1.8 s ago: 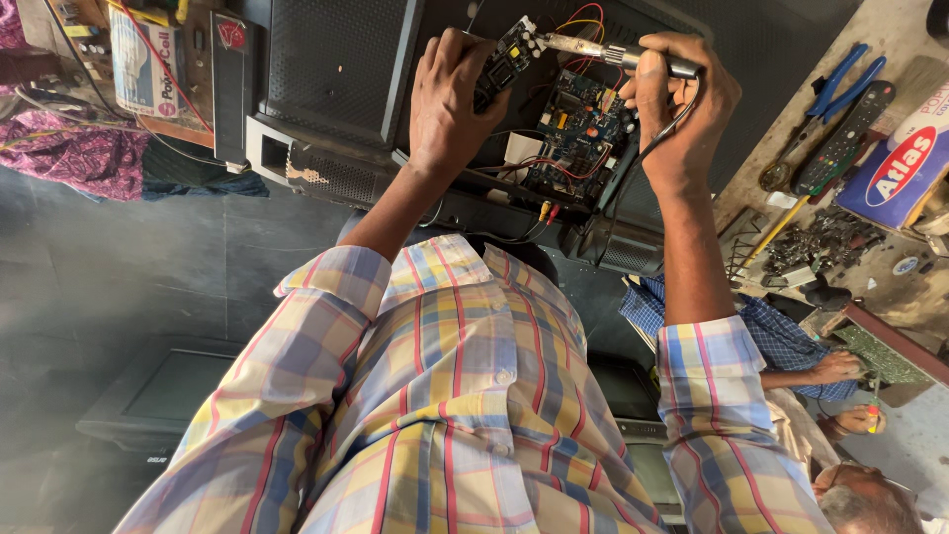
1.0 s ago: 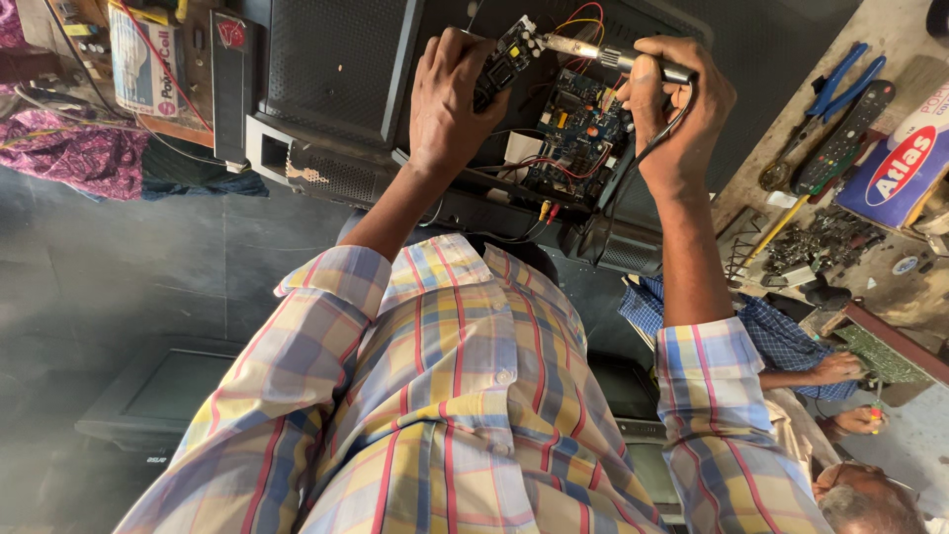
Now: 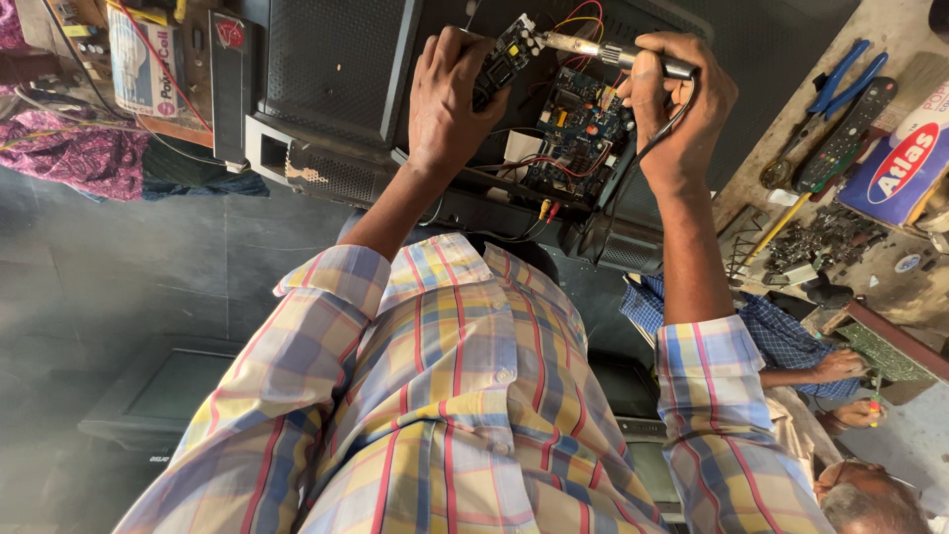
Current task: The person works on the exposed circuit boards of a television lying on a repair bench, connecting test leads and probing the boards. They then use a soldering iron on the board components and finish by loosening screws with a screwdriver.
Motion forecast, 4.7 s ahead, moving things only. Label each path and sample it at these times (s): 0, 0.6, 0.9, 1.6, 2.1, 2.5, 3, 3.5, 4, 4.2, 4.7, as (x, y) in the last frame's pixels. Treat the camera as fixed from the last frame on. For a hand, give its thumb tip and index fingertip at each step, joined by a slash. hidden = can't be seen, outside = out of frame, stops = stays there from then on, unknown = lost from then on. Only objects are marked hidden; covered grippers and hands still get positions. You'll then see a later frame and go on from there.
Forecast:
soldering iron with black handle: (615, 55) (615, 55) (614, 55) (612, 55) (609, 56) (608, 57) (606, 56) (609, 56) (608, 57) (608, 57) (635, 53)
right hand: (643, 61)/(640, 48) (644, 61)/(640, 48) (645, 60)/(640, 48) (640, 59)/(638, 47) (637, 60)/(634, 49) (634, 60)/(632, 52) (632, 59)/(630, 48) (634, 59)/(632, 48) (633, 60)/(632, 49) (634, 61)/(632, 50) (679, 63)/(671, 49)

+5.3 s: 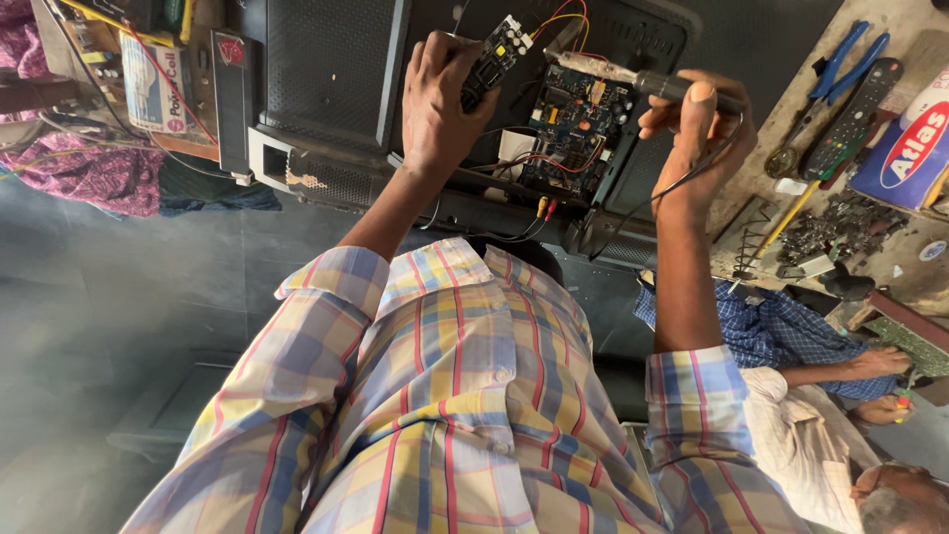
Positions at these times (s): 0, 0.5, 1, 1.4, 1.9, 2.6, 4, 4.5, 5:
soldering iron with black handle: (645, 80) (659, 118) (669, 135) (668, 139) (662, 140) (554, 167) (513, 143) stops
small black circuit board: (492, 62) (492, 59) (491, 59) (492, 59) (480, 74) stops
left hand: (491, 90)/(479, 45) (488, 88)/(475, 42) (489, 87)/(477, 41) (499, 88)/(477, 39) (479, 115)/(457, 52) (434, 152)/(422, 121) (433, 168)/(431, 147) stops
right hand: (703, 87)/(689, 81) (714, 128)/(699, 121) (724, 147)/(709, 137) (724, 150)/(709, 140) (721, 149)/(705, 138) (584, 179)/(583, 157) (533, 157)/(533, 136) stops

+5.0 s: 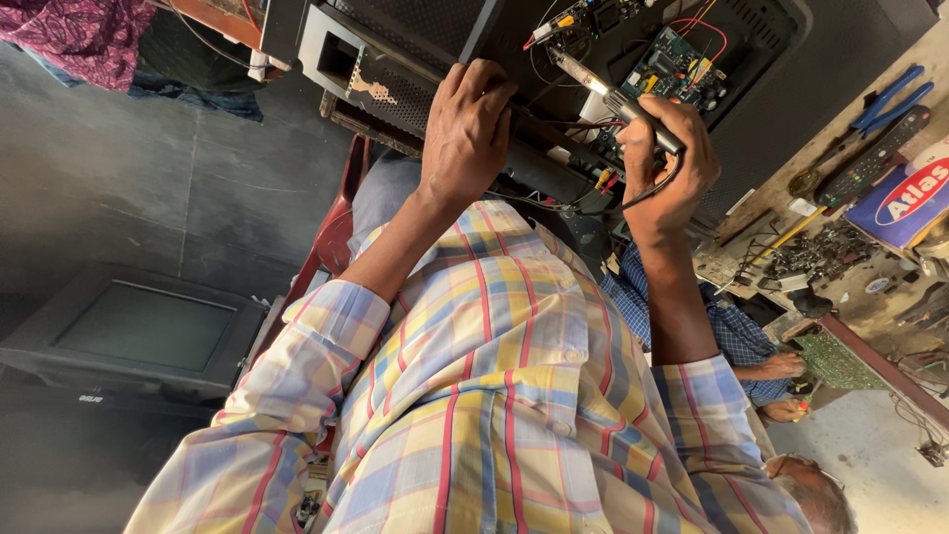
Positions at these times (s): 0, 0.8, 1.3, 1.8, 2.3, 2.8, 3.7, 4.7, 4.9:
left hand: (505, 110)/(511, 85) (506, 108)/(511, 86) (503, 110)/(514, 63) (502, 119)/(528, 54) (500, 119)/(527, 47) stops

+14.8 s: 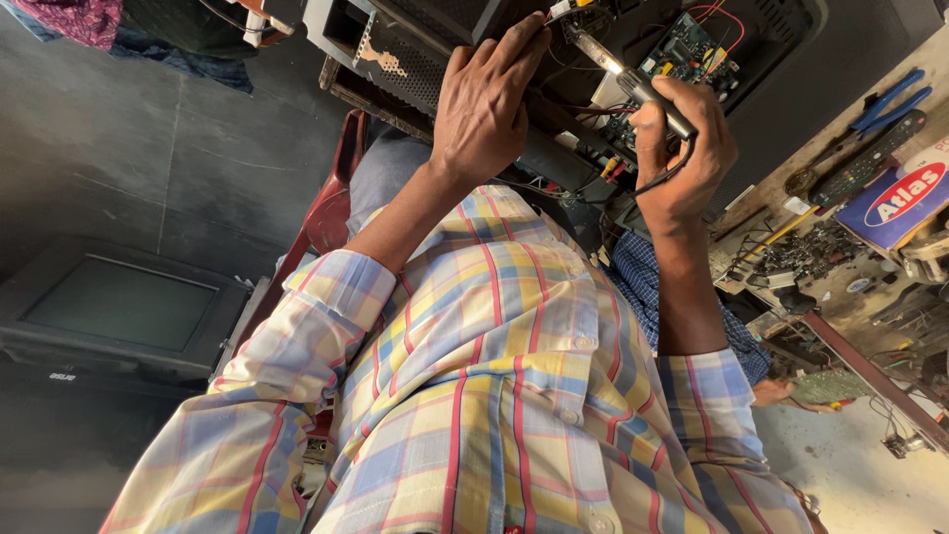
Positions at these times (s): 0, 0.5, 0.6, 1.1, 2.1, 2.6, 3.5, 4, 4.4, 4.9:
soldering iron with black handle: (629, 82) (622, 84) (620, 84) (617, 87) (613, 86) (615, 87) (612, 88) stops
right hand: (651, 104)/(656, 80) (635, 111)/(648, 86) (634, 111)/(647, 86) (630, 115)/(642, 89) (627, 115)/(639, 89) (628, 115)/(640, 90) (622, 117)/(634, 91) (618, 118)/(632, 91) stops

